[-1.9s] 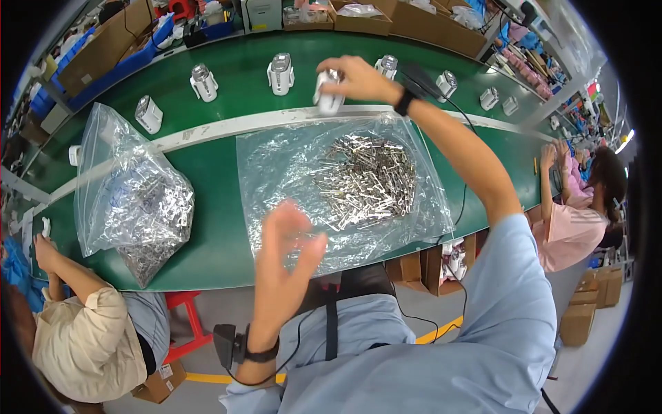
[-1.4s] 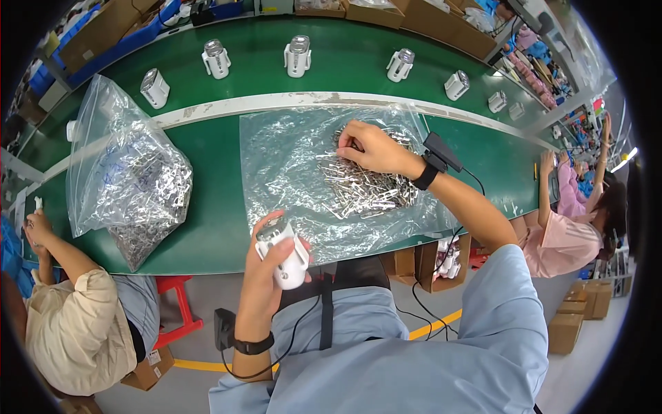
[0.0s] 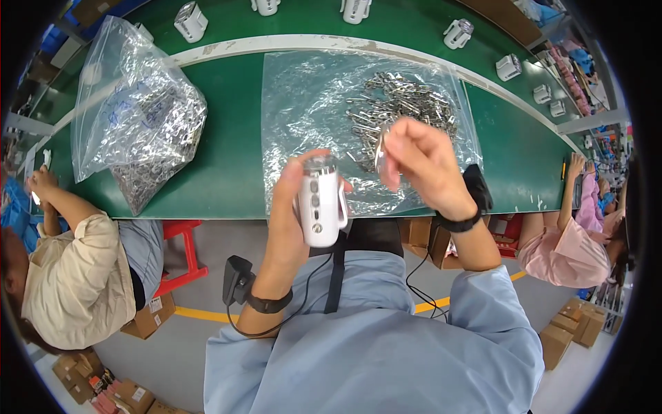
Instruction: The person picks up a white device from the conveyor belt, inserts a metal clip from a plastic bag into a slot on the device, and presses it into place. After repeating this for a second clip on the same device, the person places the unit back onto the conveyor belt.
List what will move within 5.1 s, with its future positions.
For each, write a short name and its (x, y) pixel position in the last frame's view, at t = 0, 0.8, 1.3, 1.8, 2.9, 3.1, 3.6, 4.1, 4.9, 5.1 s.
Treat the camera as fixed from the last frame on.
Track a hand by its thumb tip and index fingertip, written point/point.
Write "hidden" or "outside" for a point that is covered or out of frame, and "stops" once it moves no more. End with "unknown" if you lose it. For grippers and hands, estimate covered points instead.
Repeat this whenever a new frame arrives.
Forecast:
white device with chrome top: (321, 202) (305, 206) (277, 235) (296, 242) (291, 240) (290, 237) (268, 253) (275, 271) (471, 29) (459, 34)
small metal clip: (381, 151) (327, 182) hidden hidden hidden hidden hidden hidden hidden hidden
left hand: (329, 182)/(347, 156) (324, 179)/(318, 160) (293, 231)/(256, 203) (302, 241)/(264, 209) (299, 232)/(261, 193) (297, 239)/(267, 195) (264, 261)/(249, 225) (250, 287)/(266, 240) (204, 194)/(223, 193) (173, 241)/(200, 239)
right hand: (389, 145)/(385, 154) (337, 205)/(354, 197) (309, 236)/(300, 204) (308, 217)/(287, 233) (304, 218)/(282, 236) (306, 215)/(281, 231) (290, 240)/(274, 245) (281, 293)/(282, 234) (448, 42)/(473, 18) (454, 43)/(469, 20)

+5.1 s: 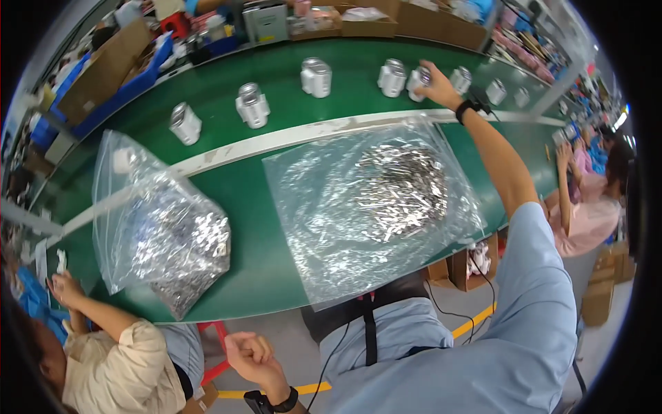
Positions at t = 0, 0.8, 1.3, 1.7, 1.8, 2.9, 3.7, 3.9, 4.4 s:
white device with chrome top: (419, 83) (439, 121) stops
white device with chrome top: (392, 78) (372, 127) (301, 298) (337, 293) (343, 292) (362, 309) (331, 282) (334, 286) (337, 293)
small metal clip: hidden hidden hidden hidden hidden (360, 253) (335, 263) (342, 271) hidden
left hand: (224, 341)/(249, 335) (338, 290)/(308, 253) (291, 305)/(306, 268) (333, 294)/(342, 259) (336, 292)/(350, 259) (368, 329)/(362, 270) (316, 259)/(309, 246) (333, 266)/(317, 252) (333, 289)/(300, 264)
right hand: (416, 88)/(421, 58) (369, 122)/(362, 94) (402, 234)/(392, 226) (395, 217)/(392, 207) (394, 214)/(393, 204) (364, 261)/(362, 262) (341, 275)/(353, 267) (347, 278)/(356, 264) (348, 306)/(334, 269)

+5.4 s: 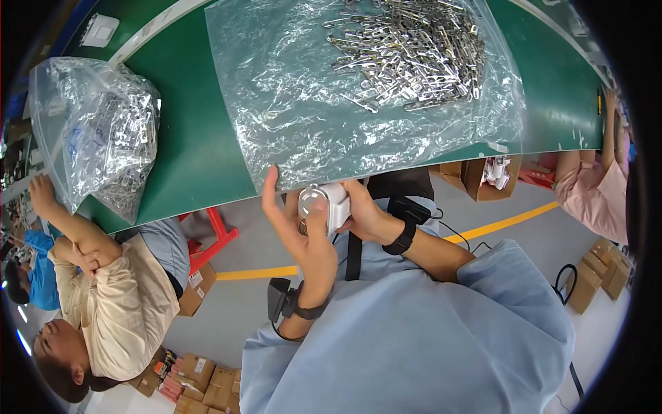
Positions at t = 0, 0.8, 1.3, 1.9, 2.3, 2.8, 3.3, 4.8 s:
white device with chrome top: (324, 208) (496, 47) hidden hidden hidden hidden hidden hidden
white device with chrome top: hidden hidden hidden (350, 8) (196, 203) (230, 184) (222, 185) (229, 233)
small metal clip: hidden hidden hidden hidden hidden (300, 131) (267, 125) hidden
left hand: (319, 199)/(273, 168) (280, 197)/(277, 155) (244, 304)/(266, 243) (346, 132)/(268, 55) (222, 188)/(264, 124) (253, 136)/(263, 95) (238, 124)/(258, 105) (255, 174)/(218, 155)
right hand: (336, 171)/(311, 194) (530, 74)/outside unknown

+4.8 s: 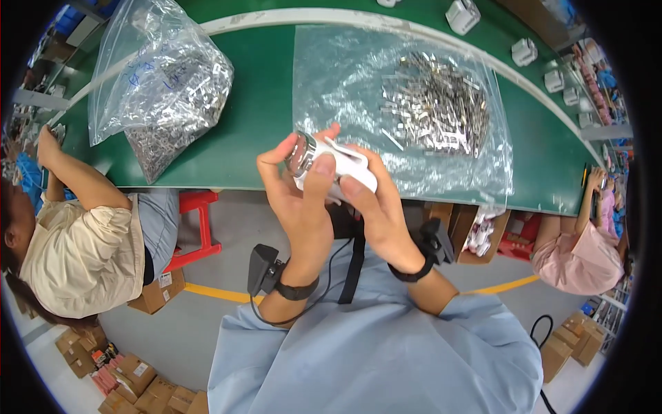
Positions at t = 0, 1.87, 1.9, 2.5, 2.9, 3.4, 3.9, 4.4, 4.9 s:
white device with chrome top: (331, 168) (513, 47) (511, 45) (526, 39) stops
white device with chrome top: (462, 14) (462, 14) (462, 14) (461, 50) (345, 174) (360, 152) (352, 154) (368, 159) (360, 163)
small metal clip: hidden hidden hidden hidden hidden hidden (387, 128) (380, 143) (359, 163)
left hand: (327, 156)/(292, 138) (274, 215)/(288, 204) (269, 217)/(285, 212) (432, 144)/(414, 84) (358, 178)/(366, 152) (367, 134)/(358, 107) (349, 123)/(334, 109) (367, 127)/(356, 113) (362, 142)/(339, 123)
right hand: (342, 182)/(341, 151) (505, 49)/(517, 31) (504, 48)/(515, 29) (463, 47)/(470, 22) (421, 69)/(431, 73) (416, 105)/(397, 94) (402, 135)/(403, 135) (384, 155)/(395, 158) (380, 177)/(383, 168)

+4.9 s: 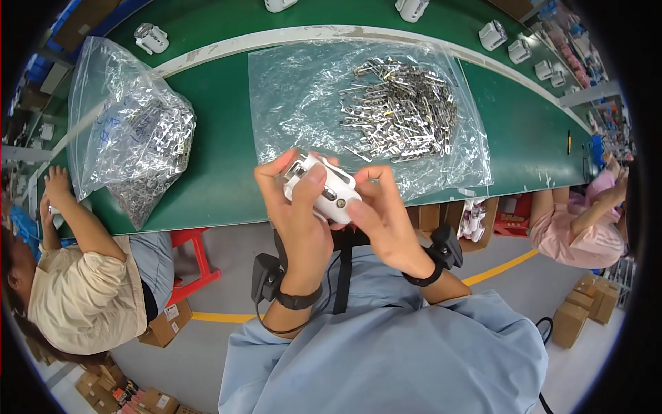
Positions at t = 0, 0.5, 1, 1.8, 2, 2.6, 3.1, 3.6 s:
white device with chrome top: (323, 189) (320, 249) (321, 242) (457, 158) (481, 23) stops
white device with chrome top: (412, 8) (412, 8) (412, 8) (412, 8) (412, 8) (410, 19) (291, 195) (302, 182)
left hand: (319, 170)/(296, 152) (323, 252)/(276, 225) (324, 233)/(285, 202) (293, 223)/(283, 190) (257, 237)/(269, 230) (378, 175)/(330, 109) (291, 199)/(284, 151) (278, 182)/(285, 147)
right hand: (346, 199)/(349, 188) (341, 246)/(319, 217) (333, 215)/(310, 229) (453, 193)/(451, 111) (474, 32)/(483, 9) (411, 11)/outside (376, 69)/(401, 78) (378, 70)/(397, 78)

